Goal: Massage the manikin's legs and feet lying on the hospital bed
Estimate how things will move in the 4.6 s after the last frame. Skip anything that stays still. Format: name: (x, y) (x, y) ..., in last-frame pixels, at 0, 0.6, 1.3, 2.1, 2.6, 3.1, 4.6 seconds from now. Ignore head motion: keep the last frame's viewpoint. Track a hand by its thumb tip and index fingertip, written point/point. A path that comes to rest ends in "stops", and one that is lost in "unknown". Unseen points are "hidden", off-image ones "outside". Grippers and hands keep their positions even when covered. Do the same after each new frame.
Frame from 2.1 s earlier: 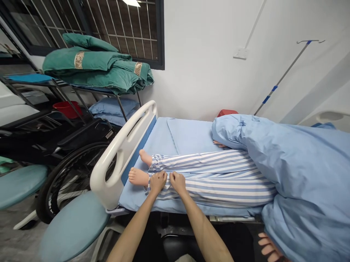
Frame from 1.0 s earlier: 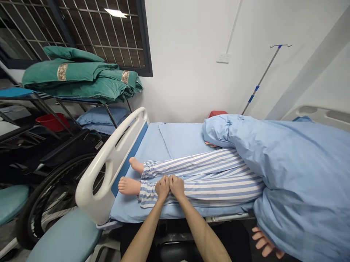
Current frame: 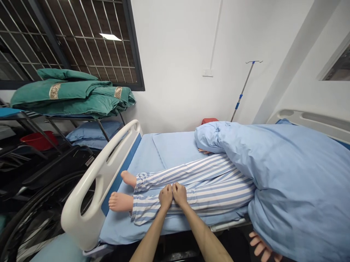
left hand: (169, 185)/(172, 191) (174, 185)/(176, 189) (182, 179)/(184, 185) (182, 186)/(184, 192) (184, 184)/(187, 189) (186, 182)/(187, 189) (194, 183)/(197, 187)
right hand: (174, 183)/(172, 190) (177, 179)/(176, 188) (187, 178)/(183, 185) (187, 181)/(186, 189) (188, 177)/(186, 187) (193, 178)/(190, 187) (197, 178)/(197, 185)

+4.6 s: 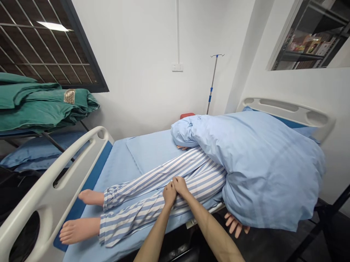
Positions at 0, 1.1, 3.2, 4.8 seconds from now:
left hand: (172, 184)/(175, 188) (177, 182)/(180, 187) (187, 179)/(190, 182) (200, 171)/(203, 175)
right hand: (174, 178)/(174, 186) (179, 178)/(180, 185) (190, 174)/(192, 180) (203, 167)/(203, 173)

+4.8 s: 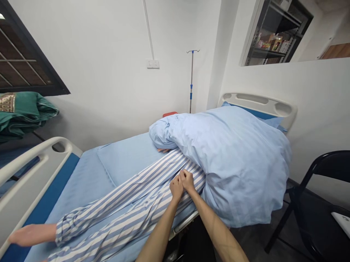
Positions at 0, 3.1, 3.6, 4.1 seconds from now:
manikin's right leg in striped pajamas: (134, 186) hidden (140, 186) (136, 169)

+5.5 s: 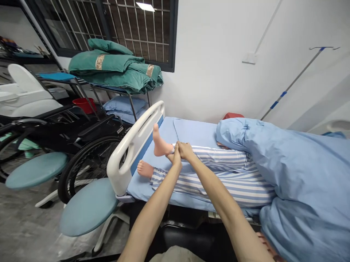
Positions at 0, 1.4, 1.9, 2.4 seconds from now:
manikin's right leg in striped pajamas: (209, 156) (206, 157) (205, 158) (203, 160)
right hand: (177, 149)/(177, 147) (174, 153)/(174, 145) (164, 179)/(167, 173) (164, 184)/(164, 176)

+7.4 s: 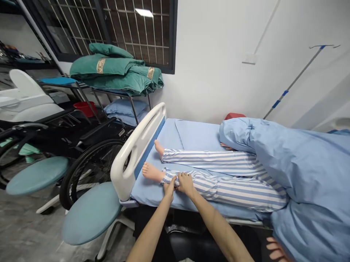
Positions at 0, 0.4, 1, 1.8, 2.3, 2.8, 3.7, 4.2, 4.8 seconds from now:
manikin's right leg in striped pajamas: (208, 160) (208, 160) (204, 157) (228, 137) (210, 150) (212, 145) (213, 141) (209, 148) (227, 138)
right hand: (176, 189)/(177, 177) (182, 170)/(181, 165) (228, 169)/(231, 169) (247, 157)/(241, 154) (237, 160)/(235, 159) (238, 159)/(238, 160) (238, 159)/(238, 158) (235, 161)/(236, 161) (242, 160)/(240, 155)

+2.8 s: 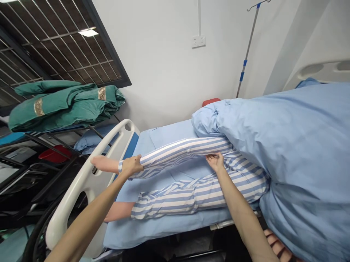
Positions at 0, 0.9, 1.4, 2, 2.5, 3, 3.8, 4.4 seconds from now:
manikin's right leg in striped pajamas: (180, 148) (180, 144) (179, 153) (195, 134) (180, 154) (180, 160) (182, 165) (182, 165)
left hand: (142, 168)/(142, 161) (144, 167)/(143, 160) (136, 169)/(138, 163) (174, 171)/(170, 164) (138, 169)/(140, 162) (141, 172)/(144, 166) (149, 214)/(156, 199) (136, 212)/(144, 200)
right hand: (214, 153)/(214, 153) (213, 152)/(213, 151) (211, 156)/(212, 154) (217, 152)/(214, 148) (212, 155)/(211, 153) (207, 156)/(210, 156) (211, 192)/(215, 189) (217, 209)/(221, 209)

